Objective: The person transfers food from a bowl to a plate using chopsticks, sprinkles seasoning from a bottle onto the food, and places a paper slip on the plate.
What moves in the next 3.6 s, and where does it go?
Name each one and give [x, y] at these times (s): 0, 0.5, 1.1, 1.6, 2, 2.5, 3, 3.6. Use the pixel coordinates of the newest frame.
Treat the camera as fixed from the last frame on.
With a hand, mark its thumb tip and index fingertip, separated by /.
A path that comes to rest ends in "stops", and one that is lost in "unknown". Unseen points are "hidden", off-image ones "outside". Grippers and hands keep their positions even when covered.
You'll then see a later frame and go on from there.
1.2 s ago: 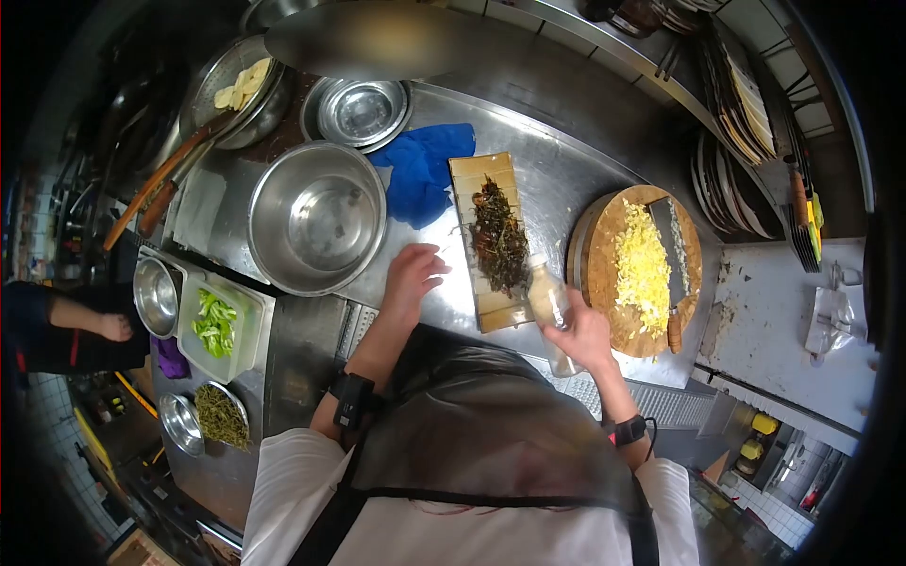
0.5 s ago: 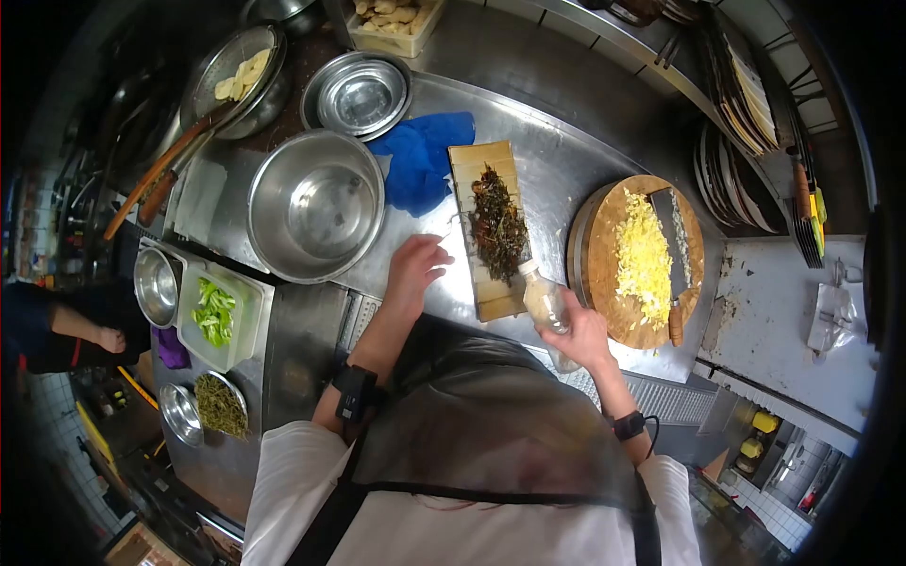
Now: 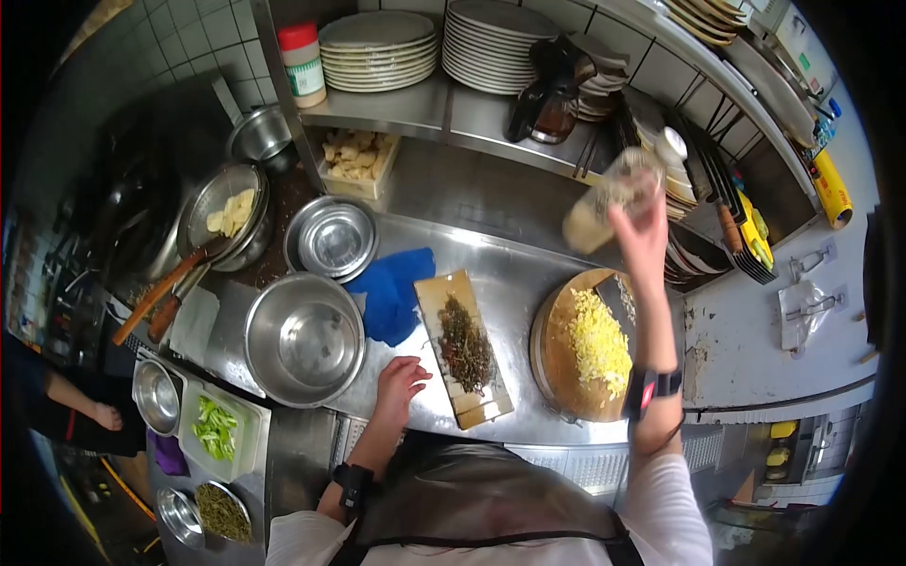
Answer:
clear seasoning bottle with white cap: [617, 194] [477, 67] [460, 88] [460, 88] [460, 88] hidden hidden hidden
white paper slip: hidden hidden hidden [401, 346] [419, 308] [431, 278] [435, 299] [429, 297]
rectangular tan plate of food: [463, 348] [463, 348] [463, 348] [463, 348] [463, 348] [464, 347] [478, 371] [483, 367]
left hand: [413, 363]/[417, 361] [391, 354]/[395, 349] [377, 349]/[382, 344] [387, 355]/[397, 346] [415, 322]/[408, 323] [420, 278]/[410, 271] [426, 300]/[417, 293] [418, 296]/[410, 293]
right hand: [609, 211]/[639, 180] [458, 77]/[495, 55] [396, 8]/outside [420, 341]/[421, 344] [509, 423]/[507, 426] [504, 411]/[501, 412] [528, 422]/[525, 421] [533, 424]/[531, 412]

